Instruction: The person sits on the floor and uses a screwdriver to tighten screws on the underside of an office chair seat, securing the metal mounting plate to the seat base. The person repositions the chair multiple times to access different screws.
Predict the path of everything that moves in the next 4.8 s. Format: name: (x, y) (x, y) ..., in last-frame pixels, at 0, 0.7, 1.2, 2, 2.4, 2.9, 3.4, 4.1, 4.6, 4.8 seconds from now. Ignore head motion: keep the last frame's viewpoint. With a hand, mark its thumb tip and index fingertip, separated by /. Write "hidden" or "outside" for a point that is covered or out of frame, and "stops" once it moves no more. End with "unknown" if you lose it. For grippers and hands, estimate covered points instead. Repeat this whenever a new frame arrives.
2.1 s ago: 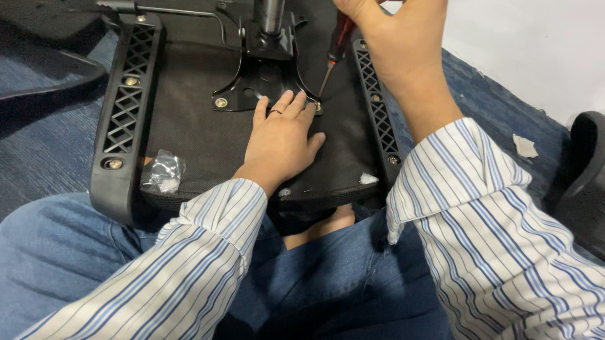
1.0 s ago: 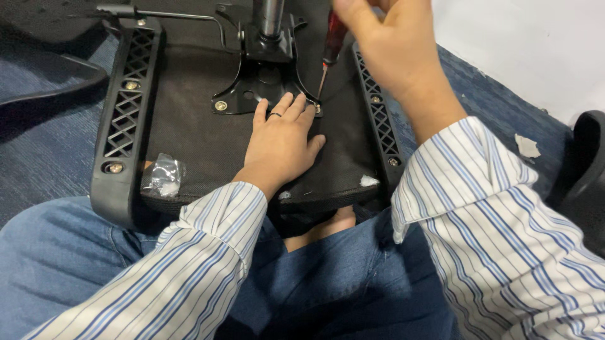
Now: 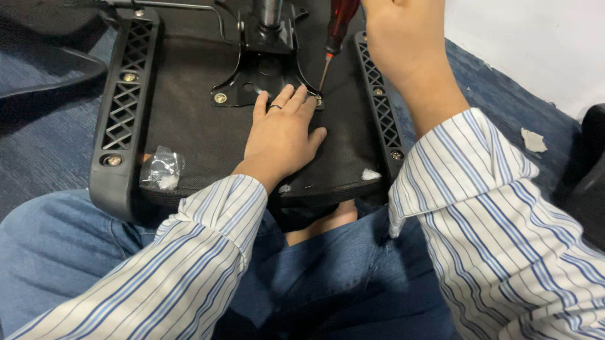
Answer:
red and black screwdriver: (333, 46) (327, 49) (380, 35) (421, 179) (357, 147) (344, 160) (338, 170) (337, 177) (344, 186) (345, 195)
brass screw: (319, 101) (317, 102) (319, 102) hidden hidden hidden hidden (318, 113) hidden hidden
left hand: (322, 134)/(311, 97) (322, 135)/(309, 97) (321, 131)/(311, 94) (312, 109)/(317, 102) (312, 103)/(314, 99) (318, 110)/(317, 93) (316, 108)/(319, 102) (313, 115)/(314, 104) (313, 146)/(313, 124) (311, 149)/(305, 132)
right hand: outside/(371, 9) outside/(356, 16) outside (449, 138)/(438, 128) (351, 78)/(349, 80) (326, 100)/(317, 95) (326, 109)/(324, 104) (324, 126)/(326, 119) (325, 133)/(326, 129) (325, 139)/(325, 134)

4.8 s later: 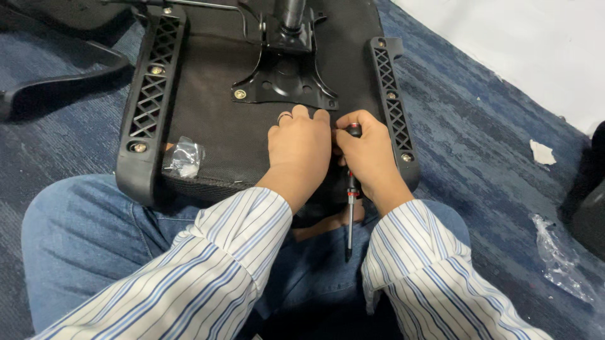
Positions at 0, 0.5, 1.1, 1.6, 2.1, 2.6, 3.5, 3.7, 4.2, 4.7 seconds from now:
red and black screwdriver: (353, 187) (357, 199) (353, 206) (353, 200) (347, 195) (328, 198) (328, 209) (330, 225) (442, 218) (459, 242)
left hand: (321, 142)/(316, 126) (320, 142)/(310, 135) (314, 137)/(312, 129) (311, 136)/(308, 131) (315, 140)/(312, 134) (314, 144)/(306, 131) (314, 162)/(303, 144) (319, 156)/(303, 146) (327, 171)/(325, 155) (328, 165)/(323, 159)
right hand: (335, 133)/(335, 128) (324, 146)/(321, 137) (324, 145)/(322, 136) (315, 143)/(320, 138) (324, 138)/(325, 130) (324, 130)/(329, 127) (317, 143)/(316, 140) (315, 153)/(313, 146) (468, 154)/(466, 154) (434, 194)/(432, 198)

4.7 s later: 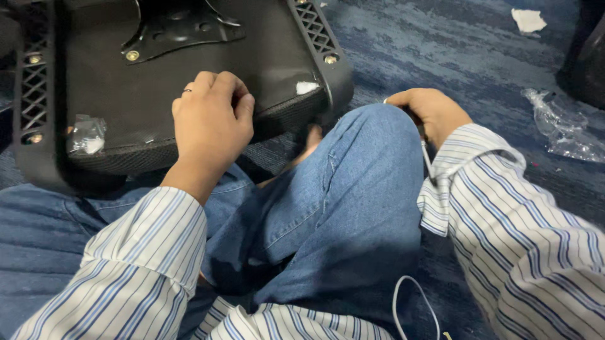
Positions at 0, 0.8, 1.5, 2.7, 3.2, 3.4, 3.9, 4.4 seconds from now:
red and black screwdriver: (423, 144) (284, 44) (131, 83) (199, 13) outside outside outside outside
left hand: (247, 100)/(240, 96) (287, 87)/(293, 95) (104, 90)/(82, 68) (156, 79)/(131, 54) (159, 80)/(123, 51) (160, 80)/(118, 49) stops
right hand: (387, 103)/(386, 108) outside outside outside outside outside outside outside

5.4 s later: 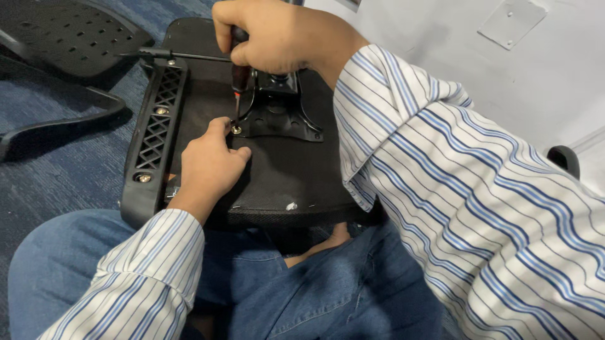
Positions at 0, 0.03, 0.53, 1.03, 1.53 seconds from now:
red and black screwdriver: (239, 83) (239, 83) (244, 84) (255, 86) (247, 81)
left hand: (245, 151)/(224, 121) (245, 151)/(224, 121) (245, 151)/(226, 123) (245, 120)/(237, 100) (258, 92)/(242, 73)
right hand: (232, 54)/(228, 45) (231, 52)/(229, 43) (237, 51)/(248, 49) (248, 53)/(264, 49) (243, 73)/(240, 60)

